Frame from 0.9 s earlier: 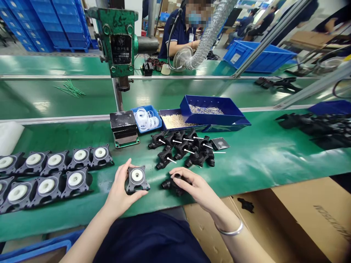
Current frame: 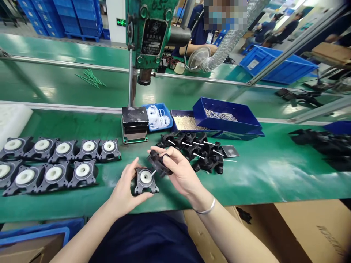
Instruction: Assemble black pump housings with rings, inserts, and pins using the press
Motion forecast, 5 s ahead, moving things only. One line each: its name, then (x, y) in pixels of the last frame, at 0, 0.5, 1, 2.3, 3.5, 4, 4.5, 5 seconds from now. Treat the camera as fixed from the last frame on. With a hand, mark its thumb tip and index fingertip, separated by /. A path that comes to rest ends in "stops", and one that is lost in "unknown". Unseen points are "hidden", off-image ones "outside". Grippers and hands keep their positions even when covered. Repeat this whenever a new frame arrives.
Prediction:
black pump base with white rotor: (146, 180) (141, 184) (140, 185) (140, 171) (129, 110) (134, 104) (149, 157) (163, 161)
black pump cover with white shaft: (159, 163) (148, 171) (147, 178) (141, 160) (131, 100) (135, 93) (152, 148) (165, 154)
steel press lever with red knob: hidden hidden hidden outside (184, 69) (173, 63) outside outside
left hand: (150, 193)/(138, 159) (151, 194)/(137, 159) (152, 197)/(137, 160) (142, 179)/(140, 153) (135, 115)/(128, 96) (136, 109)/(126, 90) (148, 161)/(144, 142) (156, 162)/(156, 142)
right hand: (163, 158)/(165, 161) (141, 177)/(149, 171) (143, 185)/(148, 179) (159, 144)/(164, 119) (193, 129)/(192, 147) (175, 113)/(183, 129) unknown

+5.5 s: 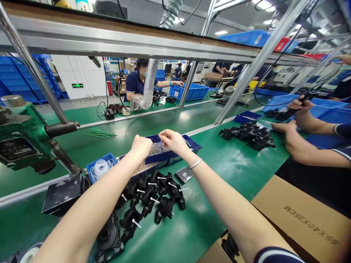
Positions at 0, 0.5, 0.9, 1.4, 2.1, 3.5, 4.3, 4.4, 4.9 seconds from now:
right hand: (160, 137)/(158, 138) (153, 178)/(152, 180) (124, 219)/(118, 219) (116, 222)/(116, 224) (125, 218)/(116, 213) (155, 144)/(155, 146) (116, 224)/(122, 222) (117, 235)/(123, 234) (120, 252)/(120, 258)

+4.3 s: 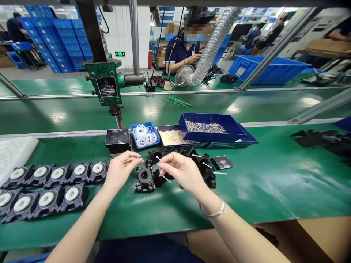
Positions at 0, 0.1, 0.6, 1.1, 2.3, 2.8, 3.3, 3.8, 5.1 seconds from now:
black pump base with white rotor: (145, 183) (145, 183) (145, 183) (146, 185) (213, 155) (272, 138) (312, 126) hidden hidden
black pump cover with white shaft: (145, 175) (145, 175) (145, 175) (146, 176) (226, 157) (280, 135) (314, 121) hidden hidden
black pump base with white rotor: (98, 171) (98, 171) (98, 171) (98, 171) (98, 171) (98, 171) (98, 171) (98, 171) (129, 187)
left hand: (142, 159)/(140, 158) (141, 162)/(139, 162) (140, 167)/(141, 167) (138, 175)/(139, 162) unknown
right hand: (159, 164)/(162, 165) (157, 171)/(160, 174) (155, 183)/(155, 186) (156, 189)/(152, 185) (208, 173)/(227, 153) unknown

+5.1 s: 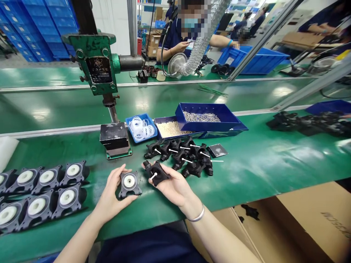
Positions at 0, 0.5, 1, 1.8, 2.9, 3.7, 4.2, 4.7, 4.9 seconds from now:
black pump base with white rotor: (129, 184) (130, 186) (128, 189) (126, 191) (126, 195) (105, 131) (108, 127) (116, 149) (148, 181)
black pump cover with white shaft: (157, 173) (145, 167) (131, 177) (136, 183) (131, 184) (105, 122) (110, 120) (115, 139) (148, 173)
steel press lever with red knob: (132, 26) (132, 26) (132, 26) (132, 26) (132, 26) outside (140, 94) outside outside
left hand: (134, 193)/(125, 166) (135, 196)/(123, 167) (137, 198)/(122, 167) (138, 200)/(122, 168) (135, 203)/(123, 172) (112, 139)/(104, 121) (115, 136)/(108, 118) (121, 157)/(114, 135) (147, 187)/(147, 169)
right hand: (161, 163)/(156, 164) (148, 163)/(147, 161) (126, 180)/(130, 173) (129, 189)/(131, 183) (125, 187)/(131, 178) unknown

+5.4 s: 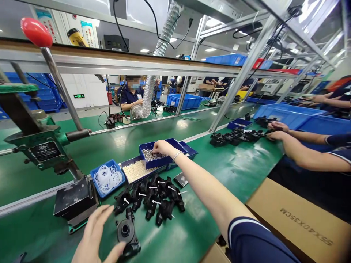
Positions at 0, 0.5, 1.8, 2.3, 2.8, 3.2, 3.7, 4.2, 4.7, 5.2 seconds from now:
left hand: (119, 238)/(115, 208) (145, 171)/(143, 164) (103, 223)/(102, 219) (118, 217)/(116, 217) (121, 223)/(120, 224) (120, 229)/(123, 224) (116, 231)/(119, 225) (118, 241)/(120, 229) outside (107, 244)/(102, 255)
right hand: (151, 151)/(152, 150) (149, 147)/(153, 149) (140, 222)/(141, 219) (138, 235)/(145, 233) (137, 239)/(143, 241) (143, 246)/(137, 245) (147, 243)/(143, 243) (144, 238)/(137, 237) outside/(125, 257) (156, 155)/(157, 154)

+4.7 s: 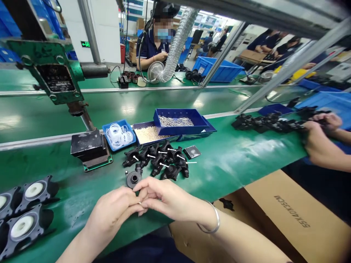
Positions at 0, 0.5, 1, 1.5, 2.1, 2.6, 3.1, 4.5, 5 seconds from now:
black pump base with white rotor: (134, 185) (134, 185) (134, 185) (134, 185) (134, 185) (134, 185) (135, 187) (233, 137) (245, 117)
black pump cover with white shaft: (134, 178) (134, 178) (134, 178) (134, 178) (134, 178) (134, 178) (135, 180) (237, 132) (248, 111)
left hand: (140, 207)/(145, 208) (117, 184)/(112, 191) (112, 177)/(112, 174) (115, 182)/(114, 183) (126, 193)/(130, 191) (128, 196)/(129, 186) (132, 196)/(126, 169) unknown
right hand: (142, 208)/(133, 195) (169, 121)/(170, 120) (171, 120)/(171, 121) (173, 116)/(171, 116) (148, 161)/(146, 164) (144, 170)/(135, 169) (152, 181)/(139, 170) (229, 135)/(240, 130) (234, 118)/(248, 118)

